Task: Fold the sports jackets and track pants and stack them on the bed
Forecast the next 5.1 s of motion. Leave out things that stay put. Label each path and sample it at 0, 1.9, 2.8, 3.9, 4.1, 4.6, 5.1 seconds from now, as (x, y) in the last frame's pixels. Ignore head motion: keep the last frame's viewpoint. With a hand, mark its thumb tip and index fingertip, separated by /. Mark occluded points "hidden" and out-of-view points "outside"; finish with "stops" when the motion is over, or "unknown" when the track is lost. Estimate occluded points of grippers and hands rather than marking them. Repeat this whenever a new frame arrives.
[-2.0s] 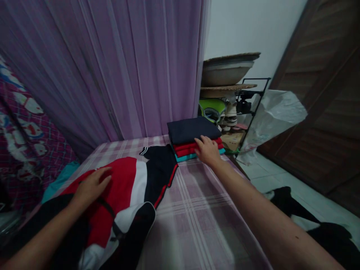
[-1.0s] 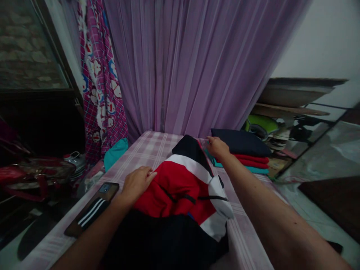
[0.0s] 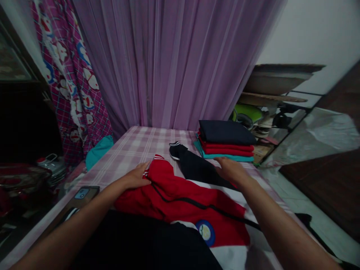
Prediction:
red, white and navy sports jacket: (183, 204) (176, 181) (171, 189) (182, 187) (183, 188) (177, 198) (172, 198)
left hand: (150, 183)/(152, 163) (120, 181)/(117, 179) (113, 179)/(114, 173) (138, 180)/(134, 181) (136, 180)/(130, 174) (123, 181)/(120, 184) unknown
right hand: (217, 167)/(214, 159) (256, 192)/(257, 184) (230, 216)/(225, 217) (228, 180)/(232, 180) (241, 173)/(245, 173) (235, 178)/(233, 173) (195, 152)/(199, 151)

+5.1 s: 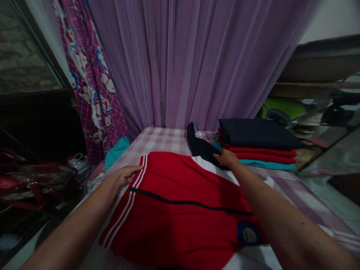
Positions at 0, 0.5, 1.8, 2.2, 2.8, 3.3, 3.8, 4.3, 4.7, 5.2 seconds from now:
red, white and navy sports jacket: (188, 205) (185, 192) (184, 191) (185, 196) (187, 201) (186, 197) (192, 209) (198, 203) stops
right hand: (214, 155)/(218, 154) (216, 147)/(219, 142) (273, 222)/(274, 220) outside/(284, 247) (289, 224)/(294, 215) (299, 228)/(296, 238) (303, 260)/(305, 268) outside/(307, 255) (317, 267)/(313, 267) outside

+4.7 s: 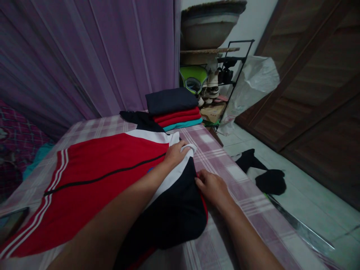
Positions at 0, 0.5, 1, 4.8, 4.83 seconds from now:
red, white and navy sports jacket: (119, 178) (121, 180) (124, 173) (128, 181) (124, 182)
left hand: (189, 150)/(189, 149) (170, 139)/(171, 135) (170, 128)/(171, 127) unknown
right hand: (197, 178)/(198, 179) (203, 185)/(202, 186) (203, 180)/(202, 180) (150, 171)/(150, 164) (150, 171)/(150, 164)

